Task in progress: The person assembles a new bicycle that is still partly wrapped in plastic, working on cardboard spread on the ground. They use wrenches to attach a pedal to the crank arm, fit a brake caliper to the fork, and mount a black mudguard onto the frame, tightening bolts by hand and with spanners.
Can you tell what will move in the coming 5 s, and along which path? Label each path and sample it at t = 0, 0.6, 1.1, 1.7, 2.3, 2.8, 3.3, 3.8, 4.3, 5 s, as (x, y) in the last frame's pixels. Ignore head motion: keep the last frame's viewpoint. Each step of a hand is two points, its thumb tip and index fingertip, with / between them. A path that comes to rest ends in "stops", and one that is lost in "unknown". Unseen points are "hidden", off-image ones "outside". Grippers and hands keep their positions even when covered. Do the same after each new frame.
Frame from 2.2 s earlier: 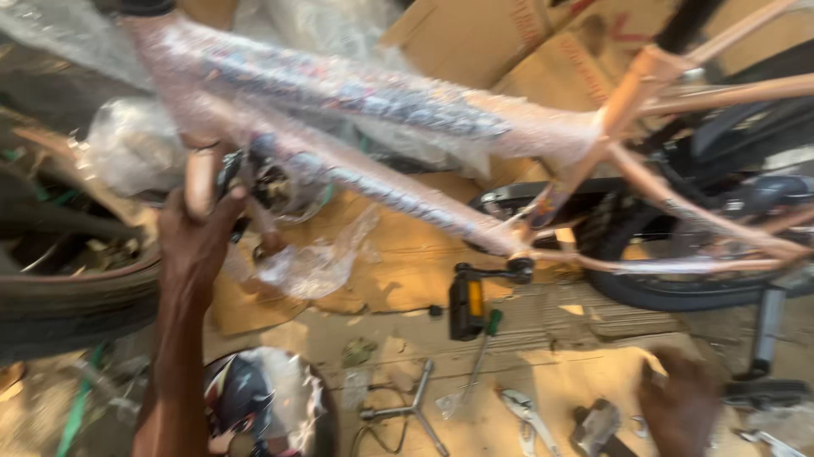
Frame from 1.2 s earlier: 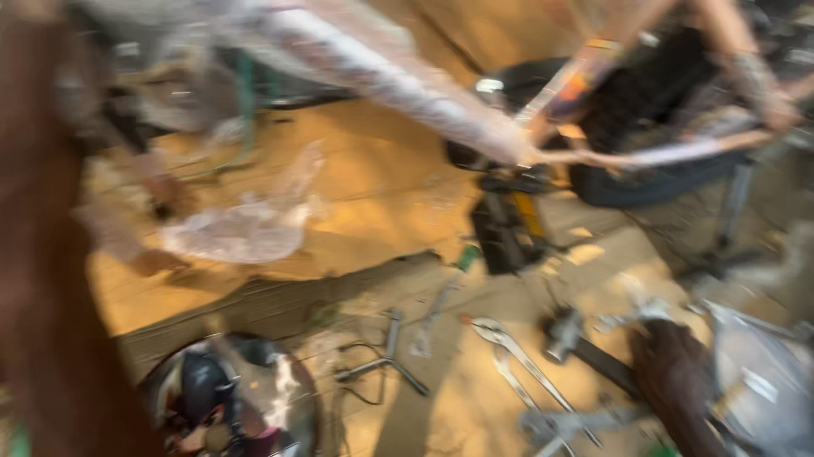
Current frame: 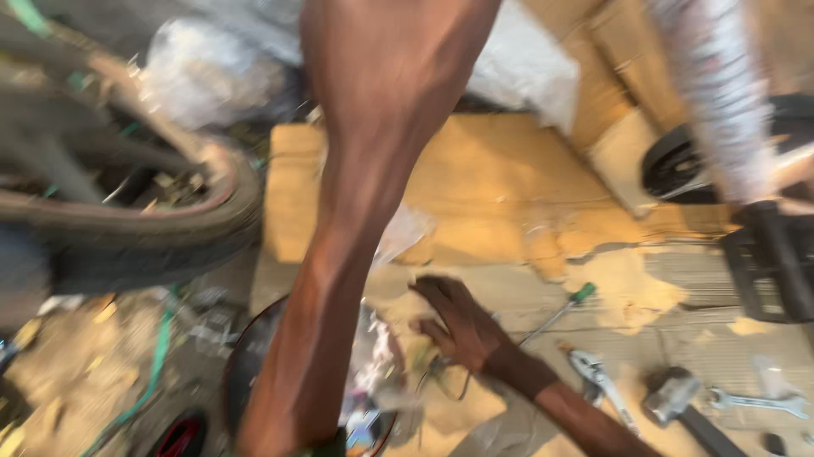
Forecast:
plastic-wrapped peach bicycle: hidden (784, 203) (762, 198) (777, 202) (765, 191) (768, 189) outside outside outside outside
black brake caliper: hidden (592, 182) (583, 226) (600, 189) (524, 156) (530, 180) (584, 161) (593, 189) (588, 204) (587, 209)
right hand: (412, 326)/(413, 288) (586, 366)/(579, 348) (521, 255)/(609, 206) (542, 241)/(603, 204) (570, 153)/(587, 133) (559, 187)/(550, 188) (603, 170)/(559, 160) (607, 186)/(587, 171) (641, 190)/(630, 174) (644, 194)/(626, 173)

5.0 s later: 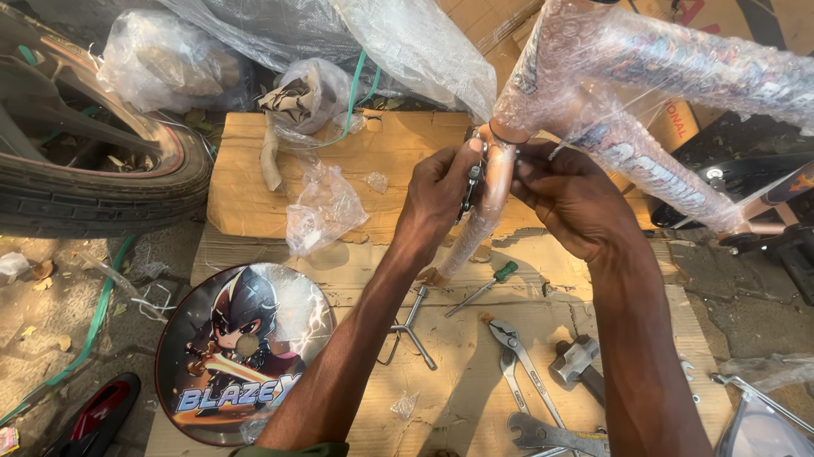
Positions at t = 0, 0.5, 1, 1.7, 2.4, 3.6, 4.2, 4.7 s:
black brake caliper: (473, 175) (407, 174) (385, 231) (502, 297) (509, 294) (397, 218) (411, 216) (373, 241)
long silver ring spanner: hidden outside outside outside outside outside (507, 449) (480, 354)
left hand: (473, 142)/(487, 171) (423, 135)/(427, 154) (370, 210)/(391, 218) (494, 256)/(489, 277) (490, 294)/(522, 286) (358, 211)/(394, 184) (378, 208)/(415, 192) (394, 221)/(374, 214)
right hand: (523, 166)/(512, 150) (510, 266)/(502, 268) (462, 362)/(471, 338) (470, 323)/(490, 272) (493, 333)/(468, 320) (602, 376)/(603, 369) (511, 454)/(510, 446) (458, 325)/(449, 316)

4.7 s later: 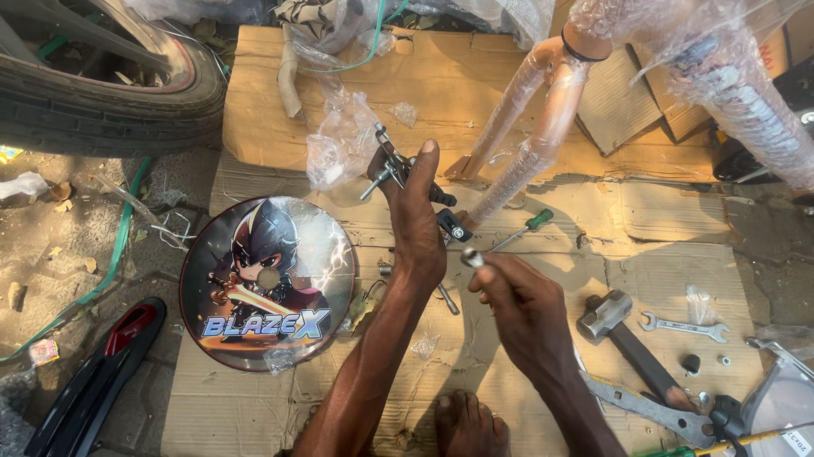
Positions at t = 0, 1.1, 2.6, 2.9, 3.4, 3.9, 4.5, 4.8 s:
black brake caliper: (401, 175) (402, 188) (412, 174) (422, 173) (426, 165) (416, 168) (406, 170) (409, 183)
long silver ring spanner: (515, 305) (520, 343) (500, 297) (481, 315) (506, 284) (476, 313) (493, 294) (478, 312)
left hand: (426, 153)/(402, 146) (414, 163)/(417, 172) (432, 193)/(405, 141) (438, 186)/(418, 138) (452, 170)/(423, 134) (442, 171)/(415, 143) (427, 189)/(403, 141) (430, 200)/(408, 152)
right hand: (489, 272)/(479, 262) (457, 279)/(465, 272) (457, 261)/(454, 272) (446, 276)/(438, 295) (461, 261)/(461, 267) (438, 281)/(436, 291) (454, 255)/(459, 270) (451, 263)/(443, 292)

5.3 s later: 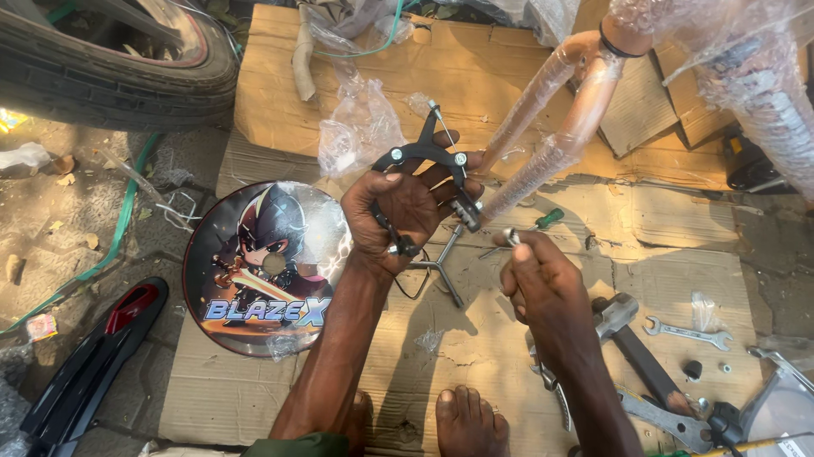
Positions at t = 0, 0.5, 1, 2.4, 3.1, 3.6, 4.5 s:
black brake caliper: (424, 159) (459, 193) (459, 187) (452, 192) (452, 175) (467, 192) (470, 186)
long silver ring spanner: (532, 305) (535, 323) (522, 305) (518, 291) (516, 278) (509, 282) (524, 268)
left hand: (388, 178)/(449, 137) (433, 211)/(492, 180) (425, 196)/(491, 174) (426, 194)/(459, 185) (449, 215)/(468, 150) (467, 238)/(487, 164) (451, 223)/(491, 176)
right hand: (519, 249)/(494, 247) (509, 253)/(491, 278) (514, 249)/(484, 267) (519, 227)/(494, 247) (504, 222)/(487, 237) (498, 228)/(491, 248) (521, 237)/(515, 224)

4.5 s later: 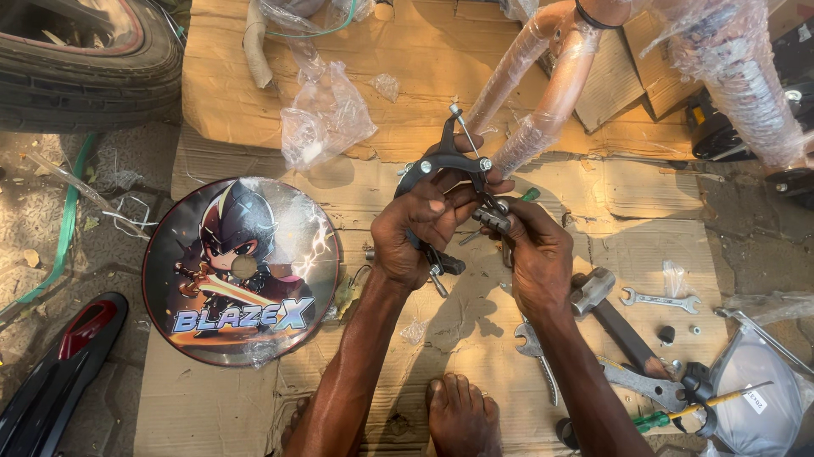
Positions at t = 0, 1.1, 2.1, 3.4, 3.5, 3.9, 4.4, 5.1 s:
black brake caliper: (448, 168) (446, 173) (445, 174) (481, 184) (483, 186) (481, 180) (509, 216) (514, 206)
long silver ring spanner: (506, 248) (543, 246) (501, 292) (496, 225) (498, 227) (562, 235) (586, 231) (520, 266)
left hand: (432, 208)/(470, 156) (438, 222)/(472, 143) (461, 212)/(470, 152) (486, 224)/(500, 165) (480, 230)/(501, 169) (465, 210)/(500, 173) (508, 235)/(501, 244) (507, 242)/(533, 204)
right hand: (502, 217)/(495, 204) (511, 222)/(493, 203) (489, 254)/(478, 243) (506, 204)/(490, 201) (509, 204)/(491, 204) (517, 205)/(520, 217) (568, 245)/(546, 231) (532, 230)/(511, 240)

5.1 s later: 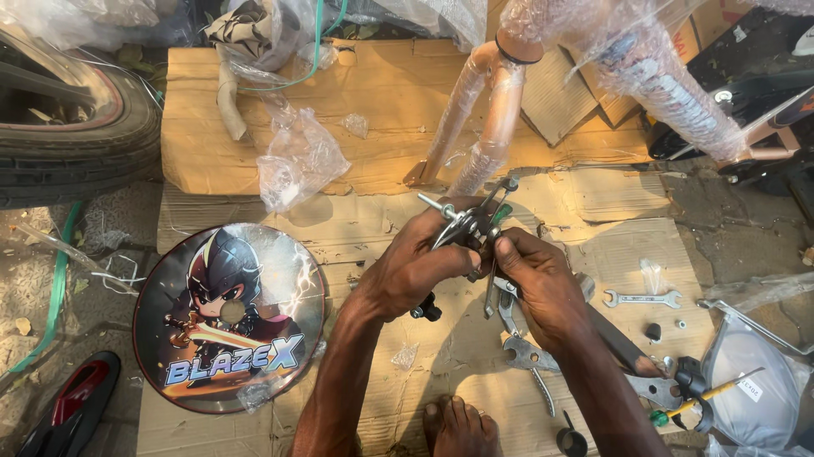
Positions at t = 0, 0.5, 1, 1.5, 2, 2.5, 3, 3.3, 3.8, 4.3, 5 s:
black brake caliper: (471, 225) (447, 207) (458, 211) (467, 222) (481, 228) (503, 232) (493, 239) (492, 235) (497, 256) (484, 242) (488, 241)
long silver ring spanner: (492, 279) (582, 267) (552, 256) (554, 255) (557, 256) (562, 261) (570, 270) (568, 268) (562, 254) (567, 261) (562, 256)
left hand: (466, 259)/(491, 221) (449, 243)/(468, 198) (458, 243)/(470, 182) (469, 254)/(472, 190) (483, 267)/(491, 209) (497, 267)/(517, 220) (490, 271)/(501, 219) (487, 270)/(498, 228) (497, 287)/(492, 237) (493, 271)/(485, 214) (491, 273)/(488, 225)
right hand: (498, 244)/(481, 256) (513, 264)/(516, 266) (495, 213)/(487, 218) (492, 221)/(492, 216) (503, 220)/(503, 214) (527, 222)/(523, 217) (536, 205)/(535, 198) (512, 234)/(509, 228) (561, 203)/(564, 203) (507, 260)/(523, 229) (496, 264)/(503, 241)

